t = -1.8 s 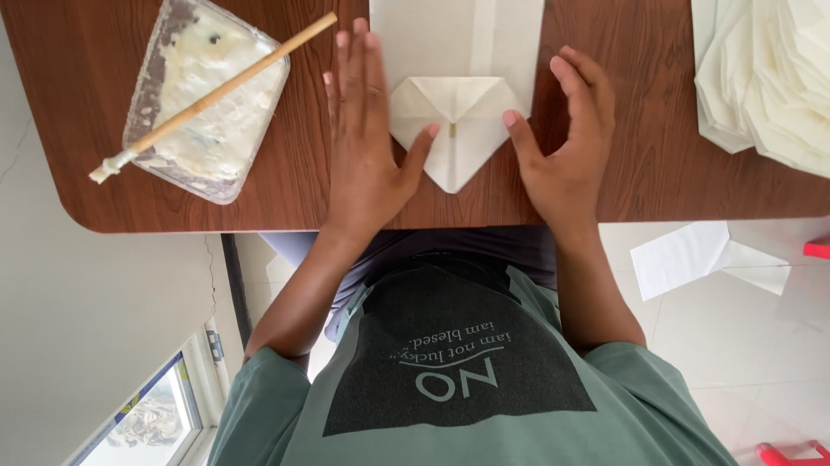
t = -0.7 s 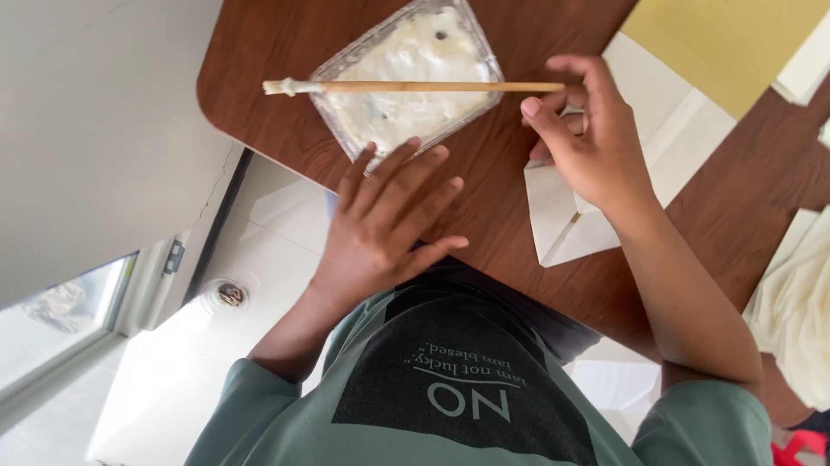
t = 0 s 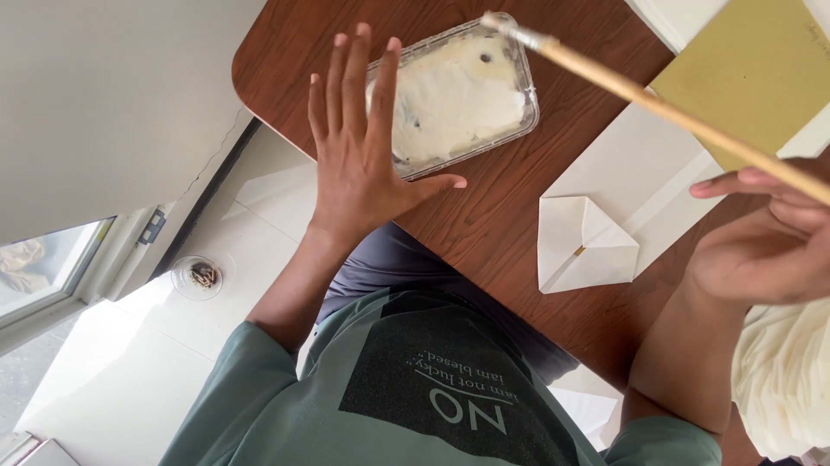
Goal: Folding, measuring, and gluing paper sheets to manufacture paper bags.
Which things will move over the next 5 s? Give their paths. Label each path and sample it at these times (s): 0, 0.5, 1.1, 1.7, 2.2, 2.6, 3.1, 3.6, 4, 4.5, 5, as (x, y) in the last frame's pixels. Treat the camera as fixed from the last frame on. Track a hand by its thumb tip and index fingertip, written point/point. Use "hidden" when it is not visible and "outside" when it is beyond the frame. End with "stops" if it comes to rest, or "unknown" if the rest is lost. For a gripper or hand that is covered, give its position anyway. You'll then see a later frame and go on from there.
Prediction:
wooden-handled glue brush: (655, 106) (577, 246) (520, 247) (534, 253) (554, 241) (561, 237) (573, 222) (634, 194) (732, 147) outside outside
clear plastic tub of glue: (450, 98) (467, 128) (473, 129) (465, 130) (463, 128) (466, 124) (465, 121) (466, 114) (458, 93) (467, 89) (467, 89)
left hand: (480, 179)/(396, 53) (481, 187)/(431, 120) (482, 194)/(425, 124) (478, 196)/(409, 123) (476, 194)/(411, 119) (477, 190)/(413, 111) (476, 184)/(414, 104) (476, 176)/(411, 91) (476, 149)/(393, 62) (673, 292)/(712, 298) (711, 350)/(733, 362)
right hand: outside/(771, 192) (657, 373)/(671, 349) (573, 365)/(590, 368) (575, 342)/(610, 366) (618, 349)/(652, 361) (639, 357)/(667, 349) (648, 326)/(680, 306) (813, 306)/(801, 255) outside outside (728, 421)/(796, 416)

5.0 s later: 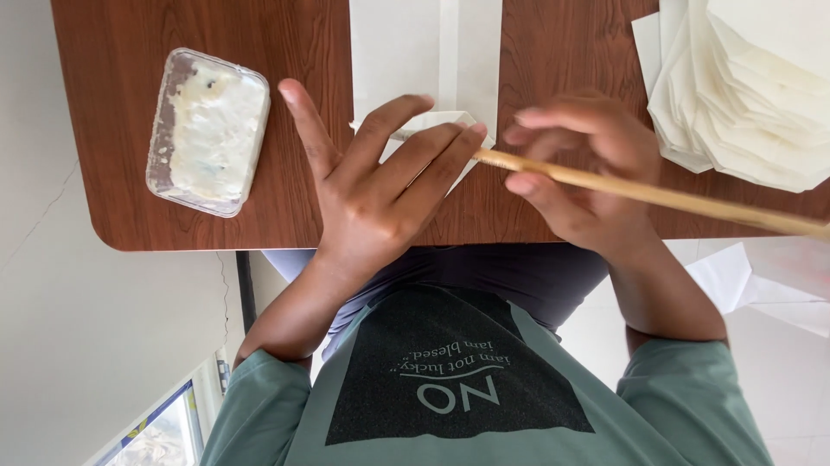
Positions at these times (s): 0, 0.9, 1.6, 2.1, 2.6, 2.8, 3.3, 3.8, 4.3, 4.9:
wooden-handled glue brush: (610, 185) outside (582, 80) (558, 162) (560, 151) (562, 145) (563, 93) (568, 112) (562, 128) (557, 161)
white paper bag: (425, 67) (441, 65) (447, 53) (450, 62) (452, 64) stops
left hand: (466, 130)/(471, 124) (445, 166)/(444, 103) (425, 128)/(433, 74) (423, 150)/(439, 68) stops
right hand: (512, 171)/(535, 118) outside (532, 87)/(531, 76) (467, 149)/(478, 137) (471, 143)/(483, 134) (458, 141)/(477, 138) (464, 136)/(473, 139) (465, 136)/(479, 145) (461, 139)/(477, 143) (458, 137)/(471, 136)

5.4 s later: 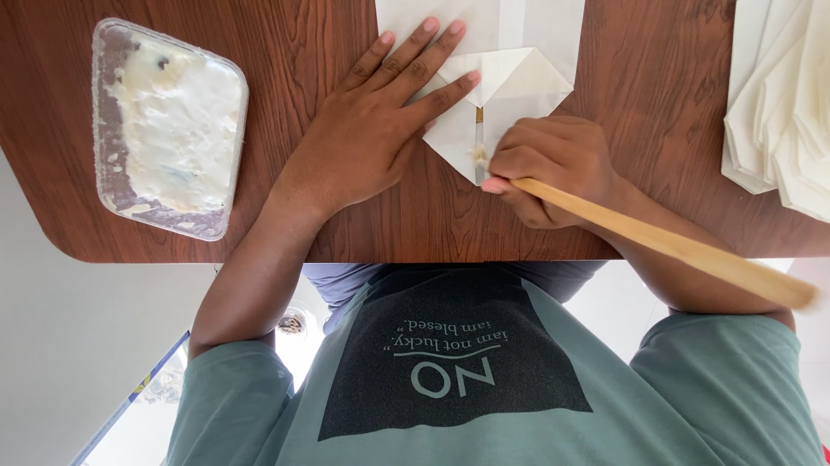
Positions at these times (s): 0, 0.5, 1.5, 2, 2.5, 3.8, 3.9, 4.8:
wooden-handled glue brush: (616, 224) (598, 79) (633, 130) (635, 157) (618, 105) (639, 109) (663, 175) (596, 74)
white paper bag: (480, 57) (481, 55) (477, 57) (478, 57) (476, 59) (480, 49) (485, 49) (490, 35)
right hand: (486, 172)/(508, 177) (519, 104)/(526, 115) (500, 161)/(512, 172) (492, 172)/(503, 180) (509, 152)/(513, 158) (521, 154)/(523, 160) (529, 143)/(540, 145) (508, 130)/(523, 139)

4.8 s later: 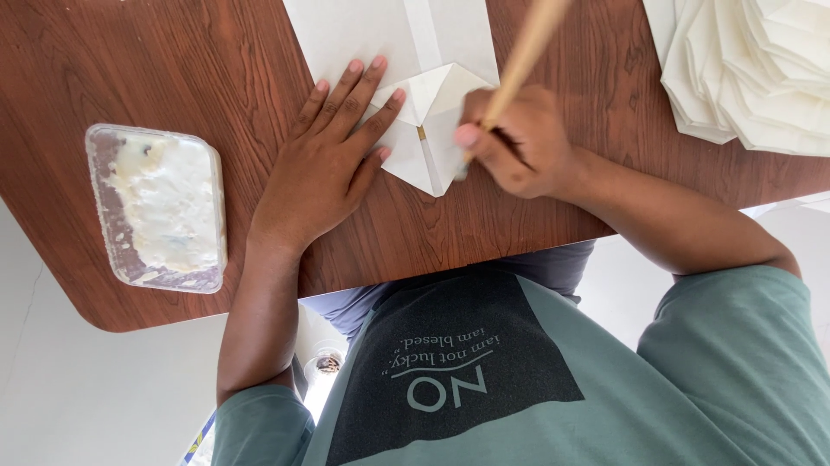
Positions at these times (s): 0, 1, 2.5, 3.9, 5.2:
wooden-handled glue brush: (512, 75) (513, 82) (489, 82) (318, 243) (127, 233)
white paper bag: (402, 67) (401, 68) (404, 71) (373, 57) (373, 57)
left hand: (388, 149)/(405, 97) (385, 144)/(401, 94) (378, 141)/(398, 93) (240, 321)/(230, 301) (191, 318)/(184, 317)
right hand: (446, 143)/(466, 148) (452, 155)/(465, 166) (441, 159)/(452, 167) (372, 198)/(379, 185) (294, 222)/(281, 181)

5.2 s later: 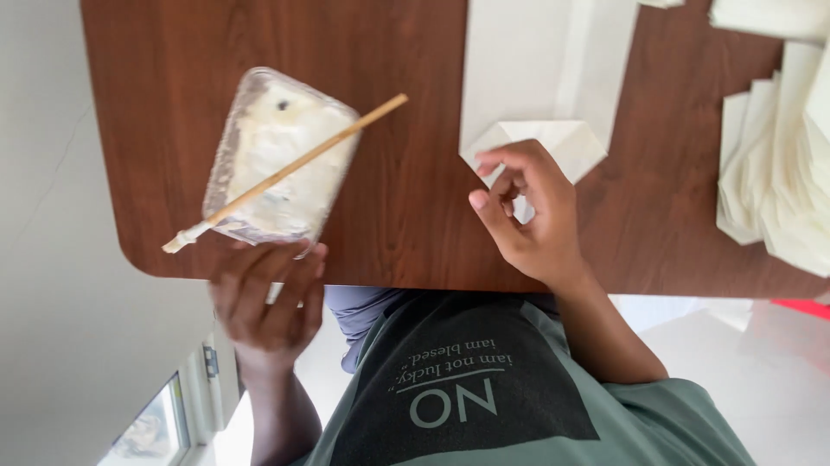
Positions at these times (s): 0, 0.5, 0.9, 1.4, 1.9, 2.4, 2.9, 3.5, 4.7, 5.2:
white paper bag: (545, 91) (520, 110) (515, 121) (515, 121) (514, 107) (511, 106) (511, 112) (506, 117) (518, 112) (541, 164)
yellow cardboard template: hidden hidden hidden hidden hidden hidden hidden hidden (519, 16) (547, 54)
left hand: (317, 254)/(320, 249) (480, 193)/(503, 169) (479, 201)/(503, 172) (502, 208)/(501, 183) (494, 195)/(504, 172) (480, 190)/(517, 179) (482, 198)/(506, 174) (489, 191)/(505, 139) (518, 192)/(505, 187) (550, 255)/(544, 242)
right hand: (470, 193)/(478, 156) (536, 222)/(535, 221) (533, 224)/(527, 224) (536, 199)/(535, 186) (533, 186)/(544, 189) (528, 185)/(540, 184) (533, 195)/(548, 155) (517, 178)/(536, 138) (515, 263)/(515, 262) (540, 237)/(510, 238)

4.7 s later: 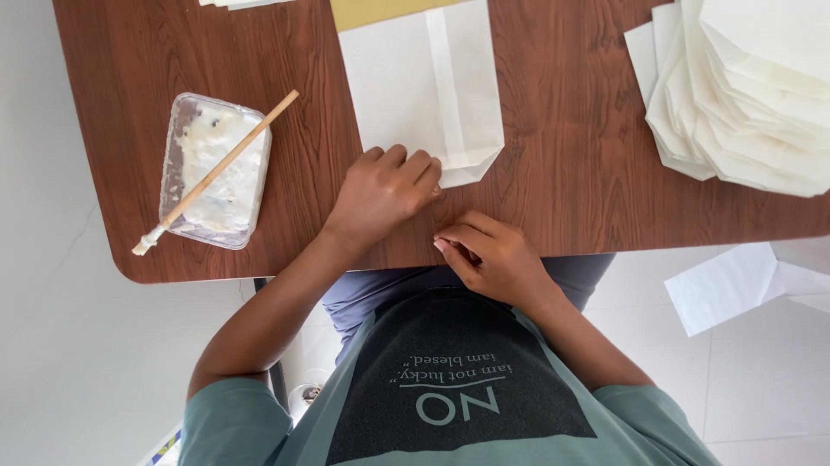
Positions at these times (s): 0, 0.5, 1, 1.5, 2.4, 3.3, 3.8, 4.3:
white paper bag: (423, 97) (440, 141) (414, 181) (338, 209) (619, 96) (566, 92) (751, 89) (829, 42)
yellow cardboard template: (389, 10) (411, 37) (286, 94) (141, 195) (394, 140) (442, 118) stops
left hand: (436, 172)/(422, 170) (443, 223)/(439, 212) (305, 239)/(291, 215) (202, 261)/(222, 295) (370, 163)/(337, 141) (530, 196)/(530, 223) (727, 135)/(700, 176) (642, 127)/(618, 168)
right hand: (439, 241)/(439, 240) (458, 211)/(437, 218) (471, 269)/(457, 251) (443, 248)/(437, 265) (551, 214)/(548, 196) (638, 218)/(579, 232) (817, 210)/(758, 212) (776, 204)/(707, 203)

